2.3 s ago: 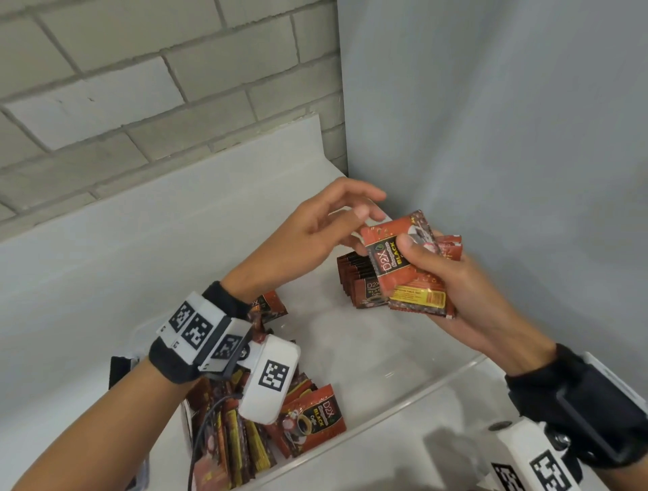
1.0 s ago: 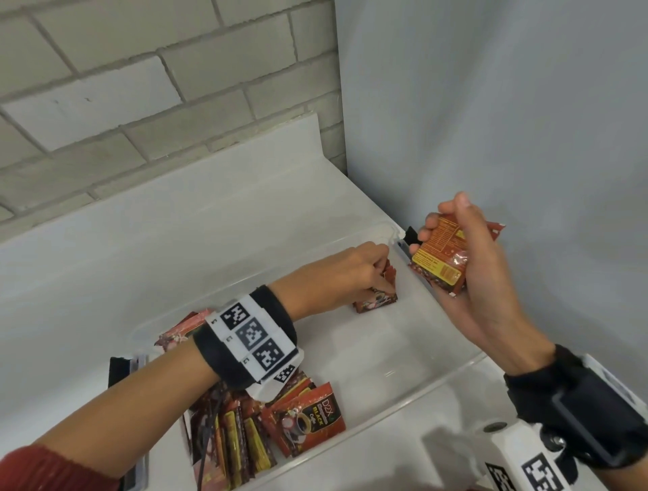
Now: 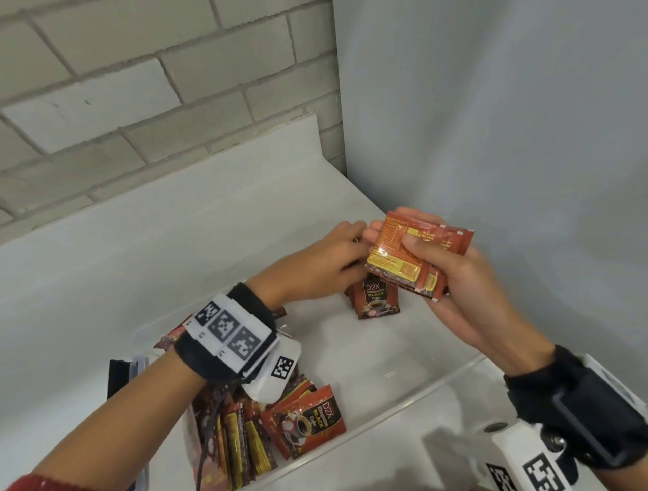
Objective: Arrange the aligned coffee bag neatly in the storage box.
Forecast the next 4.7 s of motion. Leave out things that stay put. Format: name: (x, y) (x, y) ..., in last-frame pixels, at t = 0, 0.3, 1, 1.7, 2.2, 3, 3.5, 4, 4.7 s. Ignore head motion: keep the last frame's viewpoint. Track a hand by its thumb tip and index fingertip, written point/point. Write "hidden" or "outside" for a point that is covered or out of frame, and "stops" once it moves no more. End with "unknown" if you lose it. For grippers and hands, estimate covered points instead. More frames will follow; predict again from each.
small bunch of red coffee sachets: (417, 255) (422, 266) (412, 282) (424, 268) (450, 252) (439, 256) (429, 250) (430, 254) (426, 272)
red coffee sachet: hidden (397, 246) (394, 256) (379, 257) (377, 296) (386, 295) (381, 298) stops
red coffee sachet: hidden hidden hidden hidden hidden hidden hidden (410, 244) (391, 256)
left hand: (377, 267)/(380, 264) (377, 233)/(386, 221) (365, 236)/(375, 229) (368, 254)/(377, 232) (366, 293)/(384, 292) (380, 303)/(391, 303) (380, 287)/(397, 292) (387, 241)/(396, 208) (360, 223)/(388, 222)
right hand: (405, 238)/(392, 210) (403, 233)/(383, 221) (445, 218)/(366, 232) (395, 252)/(395, 228) (435, 208)/(440, 206) (437, 216)/(421, 201) (418, 228)/(415, 201) (419, 223)/(406, 211) (395, 242)/(376, 231)

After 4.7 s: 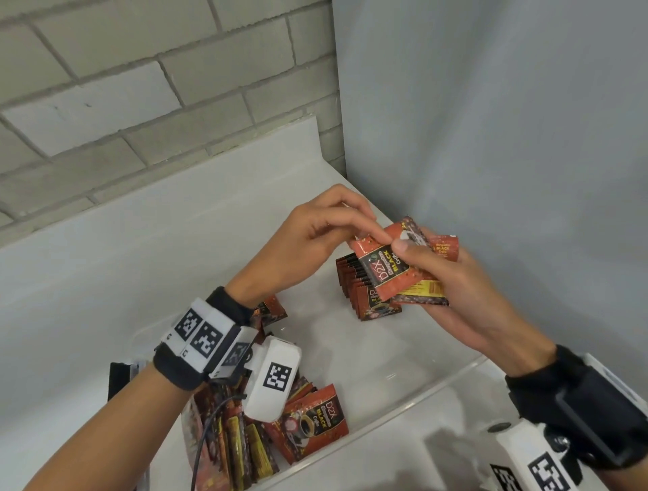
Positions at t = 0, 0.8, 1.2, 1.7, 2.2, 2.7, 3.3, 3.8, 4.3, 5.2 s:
small bunch of red coffee sachets: (427, 273) (452, 250) (452, 250) (443, 249) (425, 246) (402, 242) (373, 232) (382, 307) (385, 300) (378, 304)
red coffee sachet: (392, 258) (376, 299) (380, 303) (384, 310) (383, 308) (382, 307) (382, 307) hidden hidden hidden
aligned row of red coffee sachets: (362, 288) (362, 288) (362, 288) (362, 288) (362, 288) (362, 288) (362, 288) (372, 287) (373, 280) (366, 282)
left hand: (361, 225)/(388, 223) (374, 290)/(391, 287) (384, 299)/(397, 294) (378, 314)/(392, 301) (393, 298)/(401, 292) (373, 222)/(378, 198) (355, 265)/(354, 250) (374, 301)/(365, 297) (372, 298)/(386, 262) (352, 333)/(379, 311)
right hand: (395, 244)/(377, 233) (439, 210)/(433, 207) (439, 212)/(429, 208) (436, 222)/(430, 216) (419, 226)/(418, 219) (391, 257)/(391, 235) (409, 245)/(402, 240) (392, 290)/(386, 282) (381, 331)/(366, 316) (388, 320)/(370, 305)

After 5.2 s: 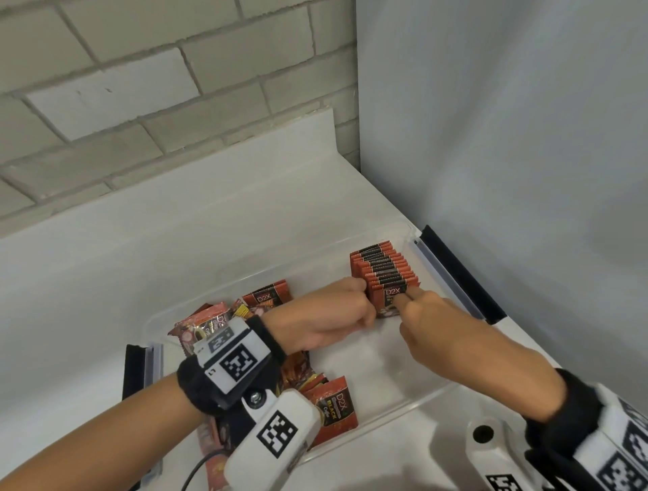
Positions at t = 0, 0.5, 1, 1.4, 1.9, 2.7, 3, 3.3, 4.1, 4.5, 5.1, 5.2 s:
aligned row of red coffee sachets: (384, 275) (385, 277) (383, 280) (386, 300) stops
large bunch of red coffee sachets: hidden hidden hidden (279, 393) (273, 403) (277, 369) (339, 327) (373, 280) (379, 245) (387, 243) (378, 244) (374, 239)
left hand: (364, 328)/(392, 307) (358, 320)/(394, 310) (363, 334)/(389, 314) (282, 347)/(301, 324) (230, 444)/(257, 413) (272, 372)/(296, 349) (361, 309)/(371, 289) (391, 227)/(380, 182) (317, 166)/(342, 145) (345, 194)/(367, 186) (383, 244)/(386, 187) (368, 231)/(372, 182)
right hand: (401, 316)/(383, 300) (404, 312)/(385, 294) (399, 313)/(385, 295) (331, 371)/(319, 335) (310, 414)/(304, 392) (327, 326)/(316, 334) (349, 303)/(340, 295) (380, 287)/(376, 255) (399, 256)/(389, 222) (394, 252)/(406, 182) (393, 230)/(399, 196) (396, 225)/(401, 198)

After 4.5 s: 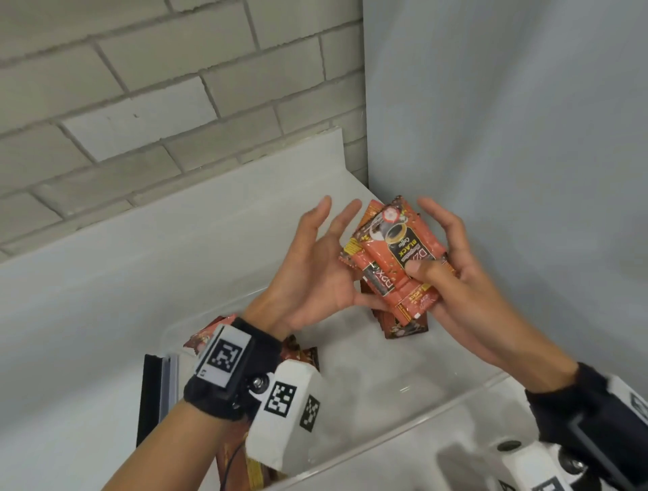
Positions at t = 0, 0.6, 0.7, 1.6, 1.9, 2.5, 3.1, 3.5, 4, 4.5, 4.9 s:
large bunch of red coffee sachets: (395, 258) (387, 259) (383, 254) (366, 234) (367, 243) (361, 241) (373, 242) (359, 237) (371, 253) (372, 257) (369, 260)
left hand: (355, 212)/(375, 203) (391, 258)/(394, 204) (377, 247)/(381, 200) (367, 246)/(364, 215) (367, 250)/(358, 195) (358, 238)/(360, 204) (340, 221)/(361, 217) (350, 237)/(350, 213) (353, 241)/(358, 232) (348, 258)/(360, 242) (347, 230)/(359, 236)
right hand: (402, 266)/(413, 199) (401, 245)/(406, 213) (404, 241)/(409, 215) (413, 241)/(410, 228) (411, 245)/(412, 202) (397, 255)/(387, 240) (402, 252)/(402, 243) (402, 250)/(390, 237) (400, 253)/(403, 230) (401, 255)/(400, 228) (392, 259)/(391, 229)

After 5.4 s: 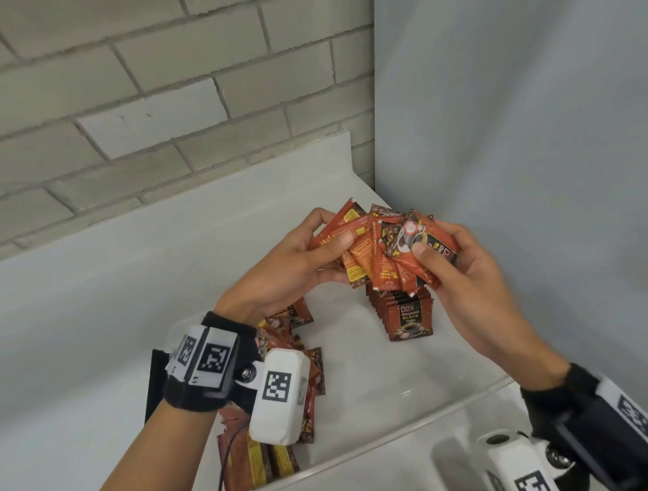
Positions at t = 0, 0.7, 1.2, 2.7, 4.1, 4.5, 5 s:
large bunch of red coffee sachets: (385, 248) (394, 251) (400, 248) (405, 266) (405, 271) (401, 278) (408, 288)
left hand: (349, 236)/(350, 234) (359, 233)/(365, 255) (376, 224)/(378, 222) (427, 288)/(427, 197) (414, 310)/(427, 206) (418, 314)/(432, 239) (423, 318)/(439, 247)
right hand: (423, 246)/(415, 217) (422, 248)/(414, 221) (427, 236)/(411, 215) (378, 272)/(387, 233) (362, 259)/(354, 230) (359, 280)/(357, 255) (377, 278)/(365, 273)

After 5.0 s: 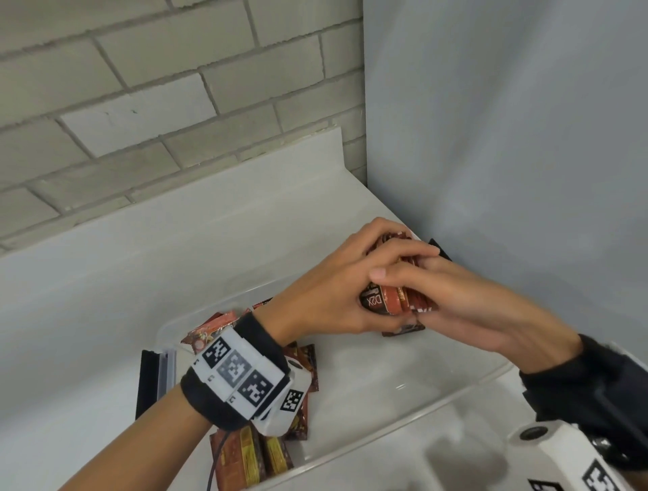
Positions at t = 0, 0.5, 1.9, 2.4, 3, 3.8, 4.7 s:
large bunch of red coffee sachets: (398, 283) (413, 274) (487, 251) (467, 258) (462, 263) (455, 261) (472, 261)
red coffee sachet: hidden (390, 270) (375, 284) (402, 312) (405, 317) stops
red coffee sachet: hidden hidden (474, 254) (454, 263) (448, 266) (429, 245) (404, 246)
left hand: (414, 313)/(429, 242) (420, 314)/(405, 187) (375, 281)/(385, 270) (397, 320)/(413, 321) (417, 318)/(425, 314) (408, 242)/(419, 218) (390, 253)/(405, 219)
right hand: (368, 274)/(355, 269) (393, 275)/(371, 255) (471, 226)/(468, 218) (451, 237)/(443, 226) (446, 240)/(439, 227) (441, 240)/(420, 222) (448, 243)/(435, 219)

